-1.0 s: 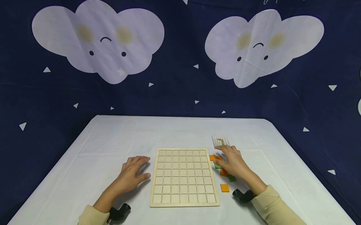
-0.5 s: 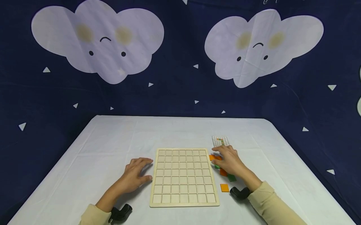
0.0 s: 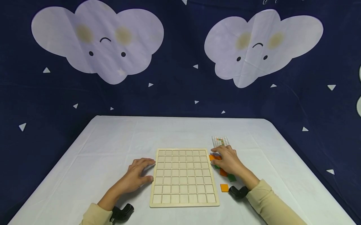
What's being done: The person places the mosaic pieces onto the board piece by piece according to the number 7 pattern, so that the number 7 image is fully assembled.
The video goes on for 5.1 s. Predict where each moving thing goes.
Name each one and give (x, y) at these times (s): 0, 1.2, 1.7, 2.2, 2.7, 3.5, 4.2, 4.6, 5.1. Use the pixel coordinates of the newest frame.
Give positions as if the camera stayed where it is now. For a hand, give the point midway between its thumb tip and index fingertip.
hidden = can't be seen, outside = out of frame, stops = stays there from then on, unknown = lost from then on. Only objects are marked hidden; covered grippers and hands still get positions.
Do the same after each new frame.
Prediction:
orange square mosaic tile: (212, 157) (213, 158) (213, 158) (213, 158) (213, 157) (202, 155) (194, 155) (188, 155) (183, 156)
right hand: (212, 156) (213, 158) (214, 159) (215, 159) (215, 158) (204, 156) (196, 156) (191, 156) (185, 156)

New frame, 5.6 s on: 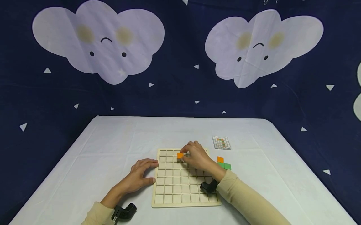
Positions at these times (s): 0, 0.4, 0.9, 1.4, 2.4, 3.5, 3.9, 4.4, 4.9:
right hand: (182, 156) (180, 155) (178, 157) (177, 159) (177, 160) (181, 156) (185, 157) (194, 158) (204, 158)

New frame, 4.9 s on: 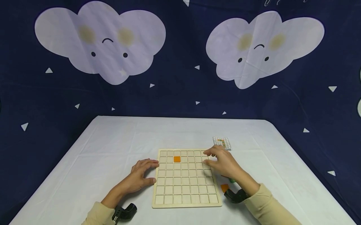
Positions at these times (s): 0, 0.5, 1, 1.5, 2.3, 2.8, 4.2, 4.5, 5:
green square mosaic tile: (232, 180) (232, 180) (232, 180) (232, 180) (233, 179) (233, 179) (233, 177) (231, 174) (226, 170)
right hand: (205, 159) (216, 162) (226, 169) (230, 175) (233, 179) (233, 180) (235, 178) (233, 175) (227, 171)

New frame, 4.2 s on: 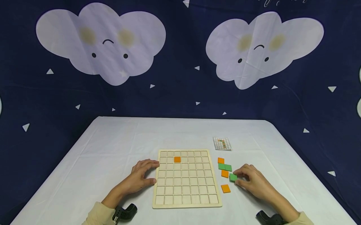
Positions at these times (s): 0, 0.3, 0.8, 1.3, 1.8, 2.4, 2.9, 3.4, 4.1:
green square mosaic tile: (233, 178) (231, 174) (226, 170) (220, 166) (212, 161) (204, 158) (197, 156) (192, 156) (187, 157)
right hand: (235, 178) (233, 175) (227, 171) (222, 167) (215, 163) (207, 159) (199, 158) (194, 157) (189, 158)

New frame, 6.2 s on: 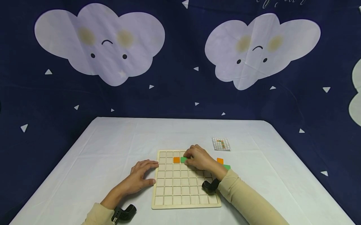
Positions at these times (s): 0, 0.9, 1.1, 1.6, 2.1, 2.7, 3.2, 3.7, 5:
right hand: (184, 161) (185, 160) (186, 158) (190, 156) (197, 157) (208, 165) (215, 175) (219, 183) (226, 189)

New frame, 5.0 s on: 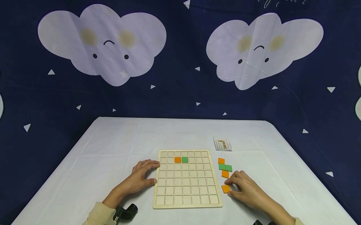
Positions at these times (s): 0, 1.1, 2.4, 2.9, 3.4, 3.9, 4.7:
orange square mosaic tile: (226, 189) (226, 188) (216, 174) (210, 169) (204, 165) (199, 163) (194, 160)
right hand: (227, 190) (228, 190) (219, 175) (213, 170) (206, 166) (201, 163) (197, 160)

